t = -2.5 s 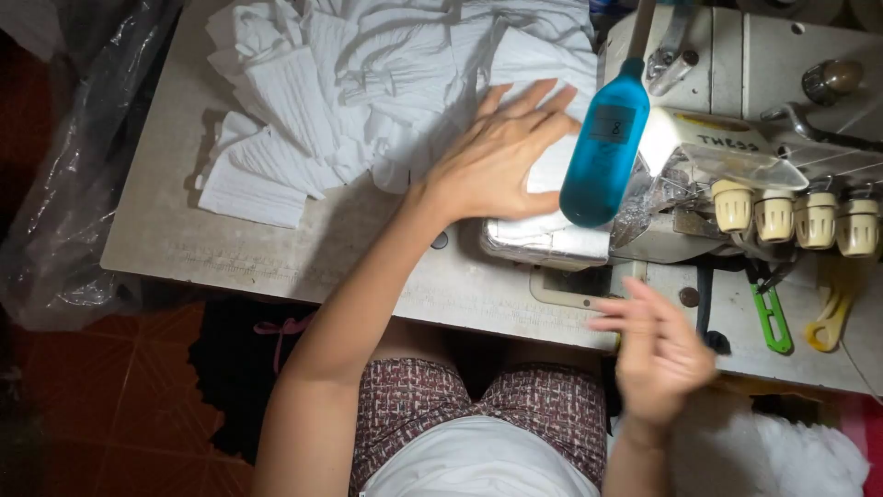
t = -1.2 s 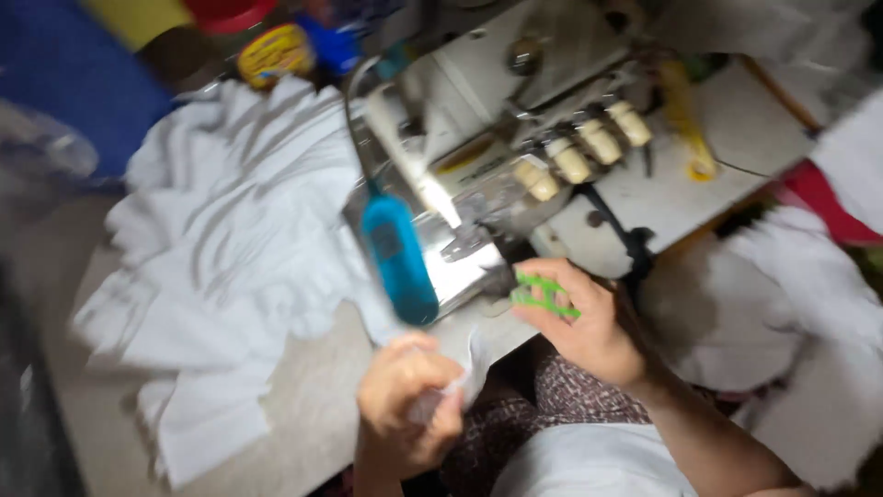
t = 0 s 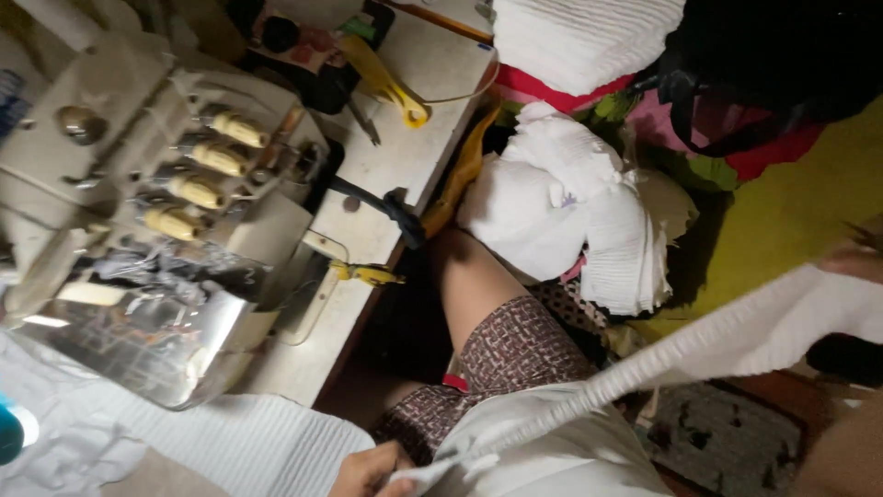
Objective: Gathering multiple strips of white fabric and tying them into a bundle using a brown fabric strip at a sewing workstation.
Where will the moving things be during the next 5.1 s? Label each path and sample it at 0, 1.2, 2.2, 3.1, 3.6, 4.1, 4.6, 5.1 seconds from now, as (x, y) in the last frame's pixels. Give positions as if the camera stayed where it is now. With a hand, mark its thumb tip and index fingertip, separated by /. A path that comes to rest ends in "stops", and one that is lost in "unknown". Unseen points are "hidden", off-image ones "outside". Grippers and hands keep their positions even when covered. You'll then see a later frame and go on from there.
green thread snips: hidden (463, 326) (538, 280) (651, 189) (515, 271) (659, 251) (562, 249) (511, 363)
white ribbed fabric strip: (676, 352) (563, 245) (487, 293) (506, 323) (474, 335) (565, 332) (491, 322) (491, 317)
white ribbed fabric strip: (241, 439) (321, 421) (359, 396) (366, 404) (360, 383) (361, 412) (328, 438) (394, 365)
left hand: (411, 471)/(401, 482) (432, 332)/(429, 335) (459, 321)/(447, 321) (444, 369)/(438, 378) (412, 380)/(417, 383) (433, 387)/(436, 391) (397, 391)/(399, 402) (481, 400)/(481, 368)

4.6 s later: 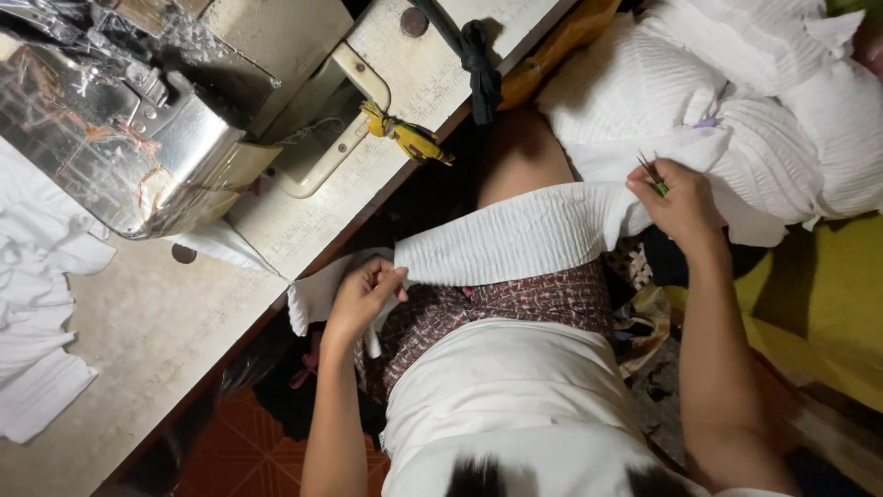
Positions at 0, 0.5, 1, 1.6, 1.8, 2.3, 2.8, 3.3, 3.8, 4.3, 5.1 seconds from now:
green thread snips: (654, 177) (539, 291) (800, 276) (706, 188) (587, 221) (431, 265) (688, 279) (762, 211) (593, 233) (433, 258) (778, 199)
white ribbed fabric strip: (320, 293) (411, 254) (581, 313) (549, 232) (508, 240) (516, 237) (516, 237) hidden hidden hidden hidden
white ribbed fabric strip: (228, 248) (228, 248) (233, 279) (223, 287) (220, 291) (221, 296) (512, 301) (564, 244) (510, 246) (527, 232) hidden
white ribbed fabric strip: hidden hidden hidden hidden hidden hidden (190, 278) (195, 319) (208, 333) (199, 327) (562, 249)
left hand: (404, 269)/(402, 280) (495, 323)/(510, 292) (401, 324)/(381, 326) (380, 278)/(374, 273) (394, 274)/(390, 274) (393, 280)/(394, 283) (470, 321)/(474, 287) (387, 273)/(389, 267) (400, 256)/(399, 254) (392, 270)/(392, 271) (409, 257)/(408, 267)
right hand: (629, 191)/(632, 182) (513, 302)/(510, 281) (742, 282)/(750, 280) (665, 181)/(712, 177) (561, 230)/(586, 202) (432, 273)/(449, 266) (641, 290)/(642, 268) (719, 203)/(770, 184) (558, 236)/(596, 211) (435, 269)/(452, 258) (735, 194)/(752, 195)

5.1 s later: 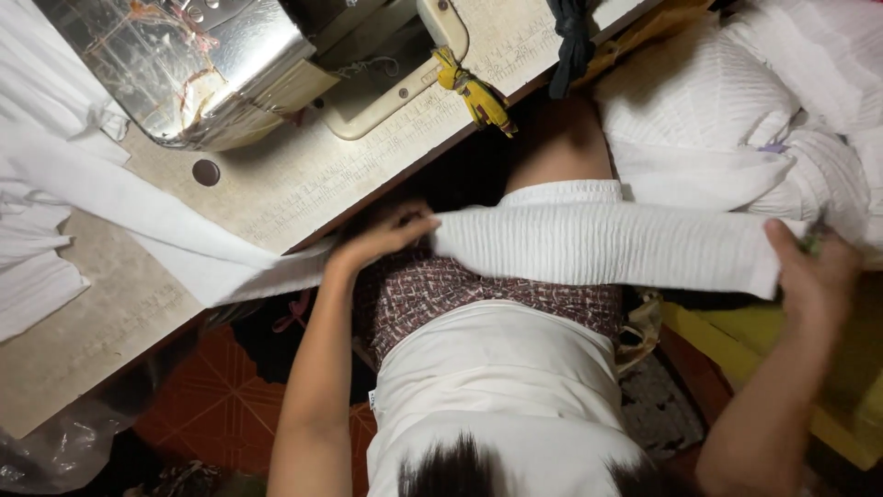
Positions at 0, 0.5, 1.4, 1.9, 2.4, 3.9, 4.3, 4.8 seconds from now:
green thread snips: (814, 237) (541, 241) (633, 283) (768, 216) (496, 227) (789, 226) (678, 230) (458, 229)
white ribbed fabric strip: (600, 246) (553, 224) (553, 224) hidden hidden hidden hidden hidden
white ribbed fabric strip: (193, 248) (194, 239) (475, 288) (597, 234) (573, 225) hidden hidden hidden
white ribbed fabric strip: hidden hidden hidden (241, 270) (306, 266) (600, 239) (553, 227) (591, 227)
white ribbed fabric strip: hidden hidden hidden hidden hidden (389, 229) (396, 244) (389, 264)
left hand: (435, 223)/(430, 233) (414, 232)/(408, 229) (461, 290)/(451, 279) (440, 214)/(438, 212) (433, 231)/(432, 230) (390, 210)/(392, 209) (389, 223)/(391, 214) (398, 229)/(408, 244)
right hand: (772, 224)/(788, 228) (527, 240)/(542, 224) (604, 295)/(604, 284) (734, 223)/(761, 227) (493, 240)/(502, 217) (775, 218)/(783, 226) (637, 221)/(678, 205) (454, 240)/(472, 232)

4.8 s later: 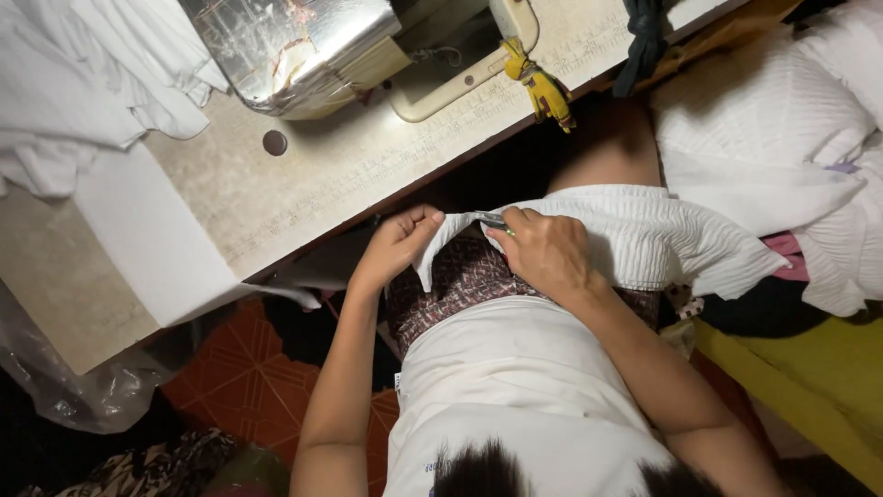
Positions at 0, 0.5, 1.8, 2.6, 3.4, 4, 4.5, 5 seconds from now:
green thread snips: (497, 224) (544, 238) (508, 226) hidden hidden (856, 331) (827, 243) outside
white ribbed fabric strip: (441, 237) (503, 250) (631, 222) stops
white ribbed fabric strip: hidden hidden (454, 234) (690, 297) (681, 231) (637, 262) (650, 234) (681, 275)
white ribbed fabric strip: hidden hidden hidden hidden (436, 208) (419, 233) (449, 212) (453, 244)
left hand: (438, 218)/(446, 234) (490, 255)/(494, 265) (462, 228)/(463, 232) (439, 272)/(439, 272) (417, 219)/(424, 242) (403, 221)/(405, 237) (442, 202)/(443, 199) (441, 233)/(447, 235)
right hand: (492, 234)/(509, 228) (523, 250)/(521, 213) (502, 236)/(525, 227) unknown

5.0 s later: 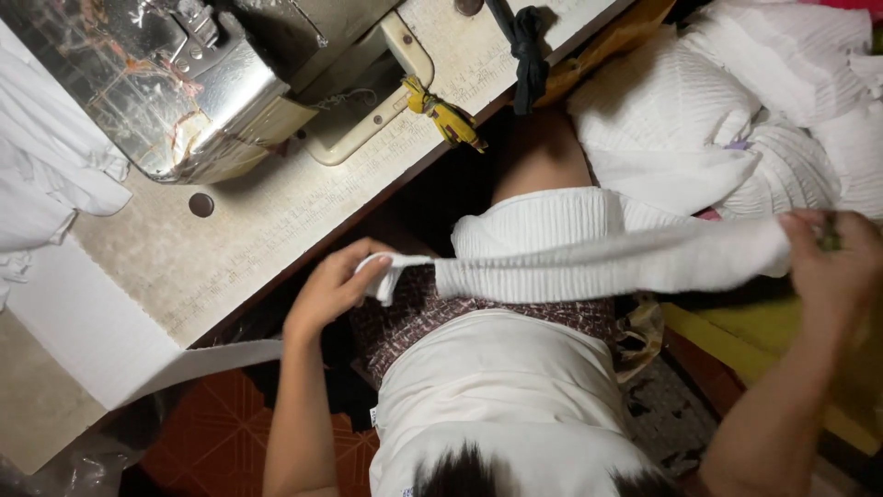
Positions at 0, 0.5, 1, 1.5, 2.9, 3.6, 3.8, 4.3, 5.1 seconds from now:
green thread snips: (828, 233) (750, 213) (483, 253) (506, 261) (656, 254) (730, 329) (744, 251) (581, 234) (575, 275)
white ribbed fabric strip: (614, 265) (589, 247) (575, 244) (575, 244) hidden hidden hidden hidden hidden
white ribbed fabric strip: (389, 272) (397, 235) (407, 269) (468, 295) (536, 263) (541, 250) (541, 250) hidden hidden
white ribbed fabric strip: hidden hidden hidden hidden (225, 295) (532, 310) (580, 288) (523, 241) (550, 227)
white ribbed fabric strip: hidden hidden hidden hidden hidden (108, 463) (168, 374) (192, 391) (322, 347)
left hand: (386, 261)/(395, 261) (386, 222)/(391, 220) (410, 248)/(410, 243) (444, 283)/(443, 274) (408, 254)/(400, 252) (348, 329)/(355, 331) (380, 262)/(369, 269) (407, 253)/(402, 254) (490, 306)/(490, 280)
right hand: (788, 219)/(800, 218) (741, 208)/(763, 206) (479, 263)/(496, 249) (475, 277)/(475, 236) (644, 267)/(649, 239) (688, 328)/(679, 313) (708, 257)/(712, 252) (549, 242)/(581, 209) (536, 283)/(548, 263)

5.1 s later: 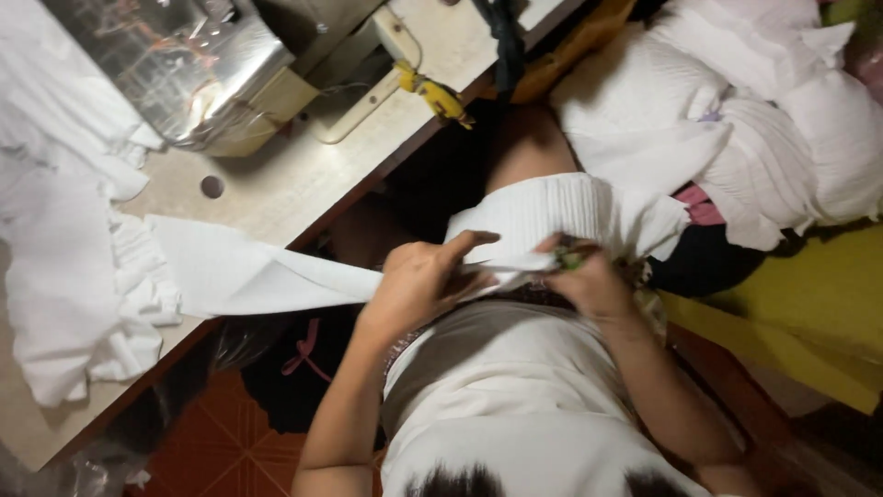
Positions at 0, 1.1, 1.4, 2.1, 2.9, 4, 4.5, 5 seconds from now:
green thread snips: (566, 258) (617, 216) (439, 235) hidden hidden (475, 235) (600, 211) (707, 190)
white ribbed fabric strip: (324, 280) (522, 229) (537, 214) (537, 214) (537, 214) hidden hidden hidden
white ribbed fabric strip: hidden (381, 253) (391, 253) (396, 233) (628, 246) (556, 217) (556, 217) hidden
white ribbed fabric strip: hidden hidden hidden hidden (369, 279) (407, 267) (603, 266) (550, 226)
white ribbed fabric strip: hidden hidden hidden hidden hidden hidden (357, 295) (373, 254)
left hand: (483, 277)/(482, 255) (402, 235)/(401, 235) (407, 240)/(401, 241) (407, 234)/(405, 235) (366, 273)/(364, 257) (417, 241)/(424, 243) (365, 297)/(360, 291) (385, 238)/(381, 232)
right hand: (529, 268)/(539, 249) (588, 211)/(620, 190) (436, 247)/(453, 235) (467, 232)/(462, 249) (813, 193)/(809, 194) (449, 251)/(454, 222) unknown

